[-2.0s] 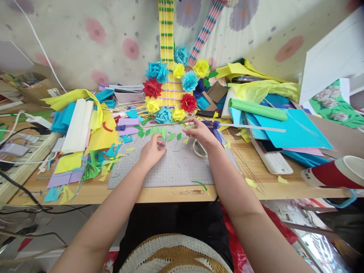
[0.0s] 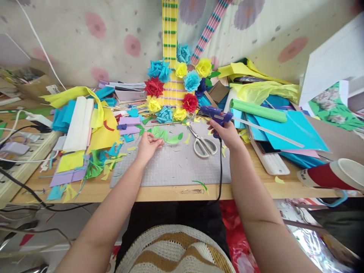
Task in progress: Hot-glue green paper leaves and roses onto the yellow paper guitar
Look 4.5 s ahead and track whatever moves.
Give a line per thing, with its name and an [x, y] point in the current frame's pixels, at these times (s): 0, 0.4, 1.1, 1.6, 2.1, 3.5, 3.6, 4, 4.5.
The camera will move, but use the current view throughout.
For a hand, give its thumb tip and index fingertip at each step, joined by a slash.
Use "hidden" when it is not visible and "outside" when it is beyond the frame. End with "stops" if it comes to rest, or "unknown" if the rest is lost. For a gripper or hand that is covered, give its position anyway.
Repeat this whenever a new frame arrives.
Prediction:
blue hot glue gun: [219, 116] [188, 132] [186, 138] [185, 138] [185, 138] [188, 137] [189, 136] [227, 116] [214, 128]
right hand: [209, 121]/[208, 125] [181, 139]/[183, 137] [180, 144]/[181, 140] [180, 145]/[180, 139] [180, 145]/[180, 140] [182, 143]/[182, 140] [183, 142]/[183, 139] [220, 118]/[217, 125] [208, 133]/[214, 134]

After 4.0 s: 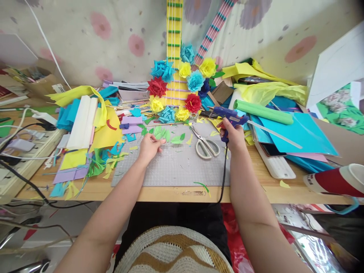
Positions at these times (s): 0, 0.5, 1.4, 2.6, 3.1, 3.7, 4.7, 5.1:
blue hot glue gun: [230, 117] [217, 129] stops
light green paper leaf sprig: [165, 135] [164, 135] [167, 135] [172, 131] stops
green paper leaf: hidden [175, 140] [173, 139] [182, 133] stops
right hand: [224, 119]/[220, 126] [210, 134]/[217, 135] [175, 142]/[175, 138] [179, 139]/[181, 133] stops

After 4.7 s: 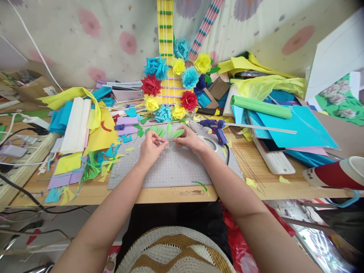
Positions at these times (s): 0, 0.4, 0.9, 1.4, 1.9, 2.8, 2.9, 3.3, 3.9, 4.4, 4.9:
right hand: [172, 140]/[177, 132] [173, 140]/[178, 132] [172, 141]/[177, 132] [170, 140]/[176, 132] [170, 138]/[177, 132] [170, 138]/[178, 133] [170, 139]/[178, 133] [169, 139]/[178, 133] [169, 138]/[178, 132] [169, 136]/[177, 132] [186, 121]/[189, 121]

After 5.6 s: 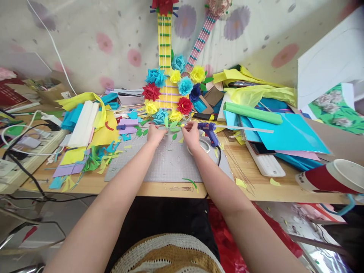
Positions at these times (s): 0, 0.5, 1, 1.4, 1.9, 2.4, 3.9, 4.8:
left hand: [167, 131]/[158, 127] [166, 131]/[160, 128] [153, 133]/[153, 126] [155, 140]/[156, 129] [153, 136]/[151, 129] [152, 133]/[147, 129] [161, 136]/[155, 130] [168, 141]/[163, 139]
right hand: [184, 129]/[187, 124] [183, 129]/[186, 123] [182, 131]/[182, 127] [178, 135]/[176, 133] [176, 134]/[173, 133] [171, 134]/[170, 132] [163, 139]/[165, 131] [165, 135]/[169, 127]

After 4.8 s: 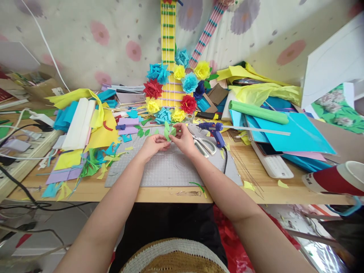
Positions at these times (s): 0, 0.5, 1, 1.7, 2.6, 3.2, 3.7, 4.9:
blue hot glue gun: [213, 128] [213, 128] [213, 128] [213, 128] [187, 134] [188, 134] [188, 134] hidden
light green paper leaf sprig: [168, 133] [165, 132] stops
left hand: [173, 143]/[167, 141] [169, 138]/[164, 138] [168, 139]/[161, 139] [167, 140]/[159, 137] [167, 141]/[160, 135] [166, 142]/[159, 132] [166, 140]/[154, 125] [166, 141]/[154, 122]
right hand: [170, 136]/[173, 128] [167, 137]/[171, 131] [173, 139]/[174, 136] [209, 137]/[217, 139] [182, 141]/[183, 136] stops

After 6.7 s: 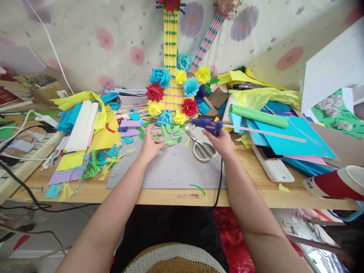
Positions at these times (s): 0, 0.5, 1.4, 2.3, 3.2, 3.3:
blue hot glue gun: [209, 125] [214, 130] stops
right hand: [203, 130]/[206, 131] [209, 139]/[216, 134] [169, 145]/[170, 143] [173, 141]/[177, 143] stops

